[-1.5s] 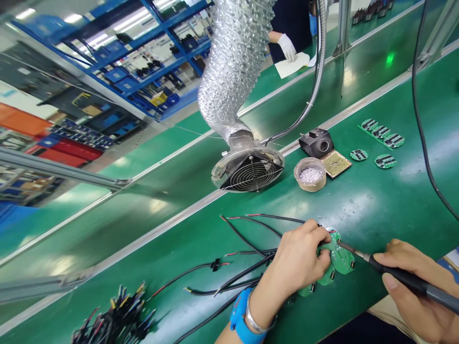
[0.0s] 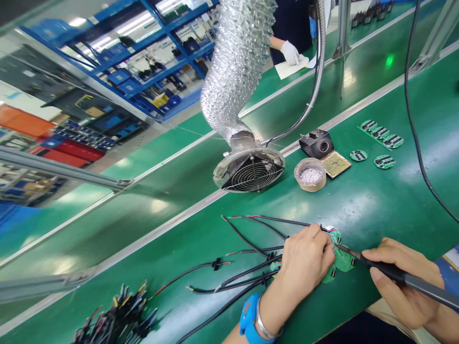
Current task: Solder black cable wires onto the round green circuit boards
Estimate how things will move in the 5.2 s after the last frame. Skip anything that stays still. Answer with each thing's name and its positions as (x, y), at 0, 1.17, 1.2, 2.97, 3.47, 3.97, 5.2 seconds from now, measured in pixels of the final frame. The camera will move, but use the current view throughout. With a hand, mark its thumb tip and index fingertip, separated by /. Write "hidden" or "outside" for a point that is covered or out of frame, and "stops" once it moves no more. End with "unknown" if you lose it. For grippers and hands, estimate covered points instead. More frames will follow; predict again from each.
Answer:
soldering iron: (398, 274) (354, 155) (352, 154) hidden hidden hidden (314, 161)
bunch of black cables with round boards attached: (262, 262) (267, 254) (266, 253) hidden outside outside outside
bundle of loose black cables: (118, 317) (118, 317) (118, 317) (118, 317) (118, 317) (126, 340) (212, 299)
left hand: (326, 245)/(326, 249) (328, 252)/(325, 237) (326, 254)/(322, 233) unknown
right hand: (375, 268)/(365, 260) (337, 149)/(340, 142) (333, 148)/(337, 142) unknown

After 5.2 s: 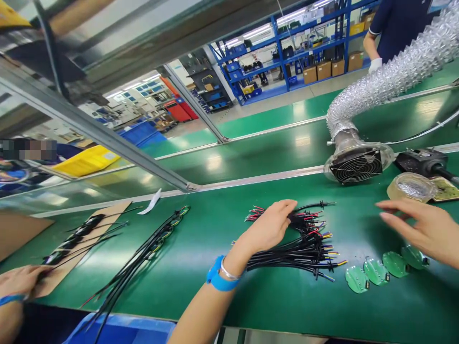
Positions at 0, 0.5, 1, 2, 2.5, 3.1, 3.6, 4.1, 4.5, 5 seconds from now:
soldering iron: (443, 173) outside outside (456, 276) outside (453, 270) (453, 269) (458, 274) outside (458, 272)
bundle of loose black cables: (290, 247) (276, 246) stops
black cable with grommet: hidden (334, 259) (360, 252) (315, 240) (317, 249) stops
left hand: (286, 219)/(298, 206) (365, 277)/(366, 256) (391, 261)/(394, 259) (376, 247)/(380, 255) (361, 252)/(363, 259) (361, 253)/(362, 260) (362, 254)/(363, 260) (362, 254)/(363, 259) (367, 257)/(367, 259) (361, 254)/(365, 257)
right hand: (381, 215)/(376, 207) (440, 176)/(444, 170) (456, 252)/(446, 234) (397, 261)/(405, 255) (424, 268)/(418, 260) (414, 270)/(412, 265) (415, 269)/(413, 265) (422, 273)/(421, 271) (423, 272)/(422, 269) (419, 268)/(417, 266)

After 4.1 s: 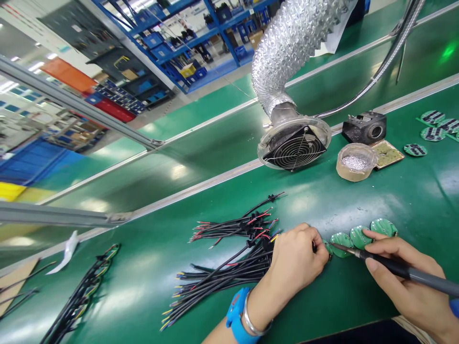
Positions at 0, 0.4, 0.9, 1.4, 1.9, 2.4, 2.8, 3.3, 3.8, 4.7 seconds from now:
soldering iron: (394, 267) (395, 268) (392, 266) (391, 266) (393, 260) (394, 247) (400, 246) (416, 253) (417, 270) (422, 268)
black cable with grommet: (260, 204) (260, 204) (260, 204) (260, 204) (260, 204) (269, 203) (289, 227) (282, 227) stops
black cable with grommet: (268, 260) (268, 260) (269, 257) (270, 258) (270, 256) (286, 253) hidden hidden hidden hidden
left hand: (317, 247)/(318, 252) (321, 250)/(322, 251) (317, 246)/(321, 248) (318, 245)/(321, 248) (318, 246)/(321, 249) (279, 200)/(282, 199) (348, 236)/(352, 244) (336, 241)/(340, 247) (336, 247)/(342, 253) (335, 244)/(339, 250)
right hand: (368, 258)/(368, 254) (369, 258)/(368, 253) (365, 255)/(363, 251) (364, 255)/(363, 253) (373, 256)/(373, 244) (380, 246)/(373, 228) (358, 234)/(363, 222) (384, 244)/(377, 223) (398, 266)/(390, 255) (397, 265)/(386, 245)

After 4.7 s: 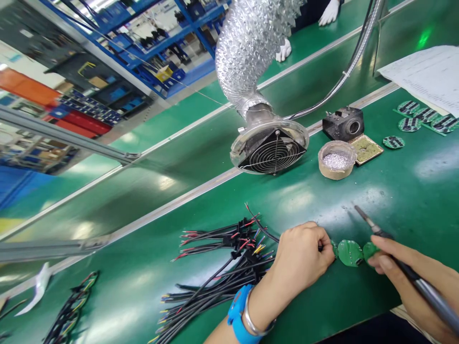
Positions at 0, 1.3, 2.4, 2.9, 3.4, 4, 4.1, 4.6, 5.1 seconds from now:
soldering iron: (403, 265) (400, 264) (398, 253) (371, 220) (379, 243) (415, 242) (409, 241) (433, 245) (426, 249)
black cable with grommet: (270, 235) (269, 231) (269, 234) (286, 239) stops
black cable with grommet: hidden hidden hidden hidden (230, 245) (320, 237) (322, 237) (283, 252) (284, 249)
left hand: (322, 247)/(326, 253) (325, 240)/(328, 243) (326, 240)/(328, 242) (282, 234)/(289, 222) (252, 234)/(259, 231) (364, 240)/(349, 246) (358, 239)/(349, 245) (342, 233)/(344, 238) (341, 234)/(345, 239)
right hand: (381, 263)/(368, 245) (381, 256)/(369, 247) (379, 254)/(371, 234) (364, 238)/(353, 232) (361, 243)/(352, 231) (367, 235)/(376, 222) (365, 235)/(372, 220) (401, 237)/(398, 214) (402, 246)/(393, 237)

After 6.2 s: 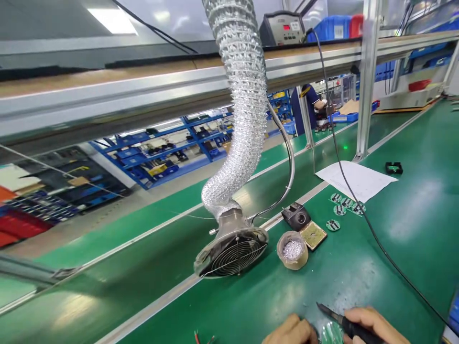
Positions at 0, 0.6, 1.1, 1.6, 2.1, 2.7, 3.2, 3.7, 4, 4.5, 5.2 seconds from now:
soldering iron: outside outside outside outside outside outside (358, 341) (364, 335) (394, 334) (402, 341) (407, 343)
round green circuit board: hidden hidden hidden hidden hidden hidden outside (342, 339) stops

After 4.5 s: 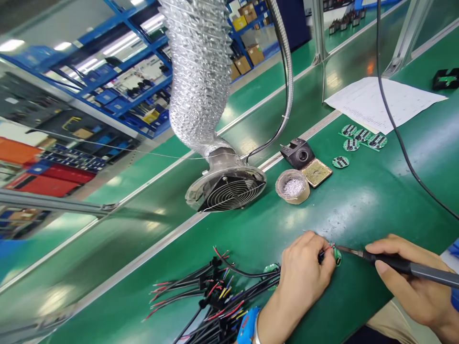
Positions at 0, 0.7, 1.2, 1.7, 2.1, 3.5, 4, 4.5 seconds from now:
soldering iron: (398, 265) (404, 267) (407, 265) (405, 266) (407, 270) hidden hidden (354, 255)
black cable with grommet: (269, 285) (271, 284) (269, 283) (269, 284) (271, 284) (292, 240) stops
left hand: (327, 251)/(328, 257) (327, 249)/(328, 256) (329, 252)/(332, 258) (330, 252)/(331, 257) (329, 251)/(331, 258) (242, 296)/(241, 297) (217, 312)/(223, 304) outside
right hand: (378, 258)/(369, 252) (385, 260)/(377, 253) (386, 258)/(378, 253) (383, 261)/(374, 255) (385, 265)/(378, 259) unknown

